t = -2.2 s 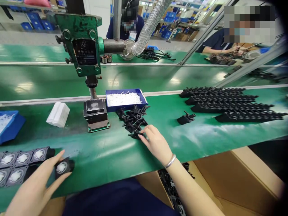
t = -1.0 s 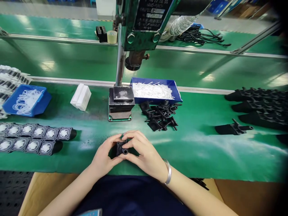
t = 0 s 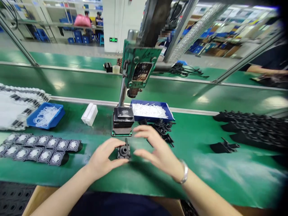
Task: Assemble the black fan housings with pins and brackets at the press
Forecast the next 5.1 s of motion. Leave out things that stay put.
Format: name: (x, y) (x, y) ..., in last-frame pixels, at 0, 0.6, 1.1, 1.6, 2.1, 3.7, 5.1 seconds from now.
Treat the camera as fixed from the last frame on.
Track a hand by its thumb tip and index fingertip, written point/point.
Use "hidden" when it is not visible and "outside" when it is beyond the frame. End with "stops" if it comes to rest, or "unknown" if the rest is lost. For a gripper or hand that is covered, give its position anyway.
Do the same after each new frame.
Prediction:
black fan housing with white impeller: (123, 154) (125, 107) (127, 109) (126, 108) (165, 145) hidden hidden
black bracket with spout: (124, 149) (127, 103) (129, 105) (128, 103) (167, 142) hidden hidden
black fan housing with white impeller: (74, 145) (74, 145) (74, 145) (74, 145) hidden hidden (114, 151)
left hand: (126, 158)/(126, 143) (132, 109)/(127, 100) (132, 110)/(128, 101) (133, 110)/(126, 101) (163, 144)/(168, 136) (166, 168)/(169, 167) (115, 156)/(115, 141)

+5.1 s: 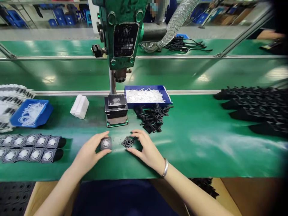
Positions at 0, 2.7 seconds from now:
black fan housing with white impeller: (106, 143) (112, 94)
black bracket with spout: (128, 142) (117, 91)
left hand: (108, 149)/(107, 133) (121, 99)/(114, 89)

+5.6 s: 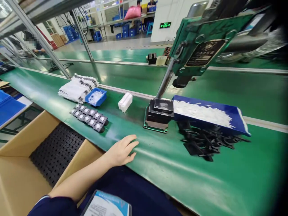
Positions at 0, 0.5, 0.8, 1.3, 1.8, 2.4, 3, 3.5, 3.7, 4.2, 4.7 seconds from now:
double row of black fan housings: (89, 117) (89, 117) (89, 118) (93, 120) (113, 128) (106, 123) (109, 125) stops
black fan housing with white impeller: (99, 127) (99, 127) (99, 127) (102, 129) (126, 140) (128, 139) (148, 152) (154, 156) stops
black bracket with spout: hidden hidden hidden hidden hidden (201, 146) (179, 152) (173, 151) (166, 142) (167, 140) (162, 140)
left hand: (134, 154)/(139, 145) (98, 124)/(96, 115) (77, 107)/(76, 102) (85, 111)/(87, 107) (103, 117)/(103, 112) (131, 141)/(137, 131) (151, 158)/(156, 144) (152, 126)/(151, 103) (152, 125)/(155, 101) (152, 123)/(159, 106) (150, 121)/(153, 102)

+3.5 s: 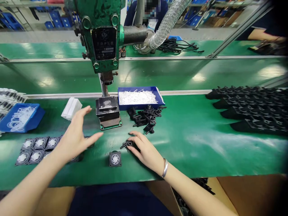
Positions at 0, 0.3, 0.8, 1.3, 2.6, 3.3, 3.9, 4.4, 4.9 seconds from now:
black bracket with spout: (128, 145) (122, 137) (121, 136) (119, 138) (119, 135) (120, 135) (120, 134) (122, 136) (125, 138)
left hand: (102, 133)/(93, 109) (106, 127)/(102, 101) (106, 125)/(106, 106) (103, 125)/(100, 104) (105, 115)/(98, 97) (106, 115)/(97, 100) (104, 109)/(102, 98) (116, 176)/(120, 142) (117, 165)/(112, 146)
right hand: (130, 147)/(129, 141) (122, 140)/(122, 135) (121, 139)/(118, 125) (119, 140)/(116, 133) (120, 138)/(119, 134) (120, 137)/(119, 133) (121, 137)/(120, 135) (121, 139)/(123, 136) (123, 142)/(126, 139)

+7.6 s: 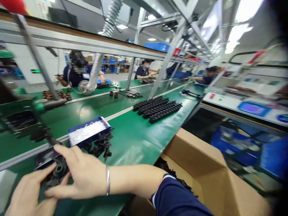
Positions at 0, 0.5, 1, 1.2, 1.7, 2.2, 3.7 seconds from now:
black fan housing with white impeller: (56, 177) (144, 131) (170, 123) (170, 121) (166, 126) (166, 126) hidden
black bracket with spout: (60, 169) (143, 128) (170, 120) (170, 118) (166, 124) (166, 124) hidden
black fan housing with white impeller: outside outside outside outside outside (70, 207) (73, 211)
black bracket with spout: hidden hidden hidden hidden (109, 157) (106, 181) (81, 204)
right hand: (48, 191)/(57, 142) (141, 130)/(144, 129) (169, 118)/(173, 117) (167, 118)/(173, 116) (109, 160)/(107, 160) (104, 170)/(105, 168) (78, 215)/(79, 205)

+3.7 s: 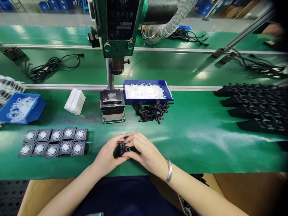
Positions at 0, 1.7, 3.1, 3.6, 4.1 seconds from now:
black fan housing with white impeller: (121, 149) (107, 91) hidden hidden hidden
black bracket with spout: (126, 148) (110, 85) hidden hidden hidden
black bracket with spout: hidden hidden hidden (169, 106) (141, 141)
left hand: (127, 154)/(125, 136) (117, 93)/(110, 83) (162, 153)/(167, 145) (145, 157)/(156, 147) (83, 153)/(85, 138)

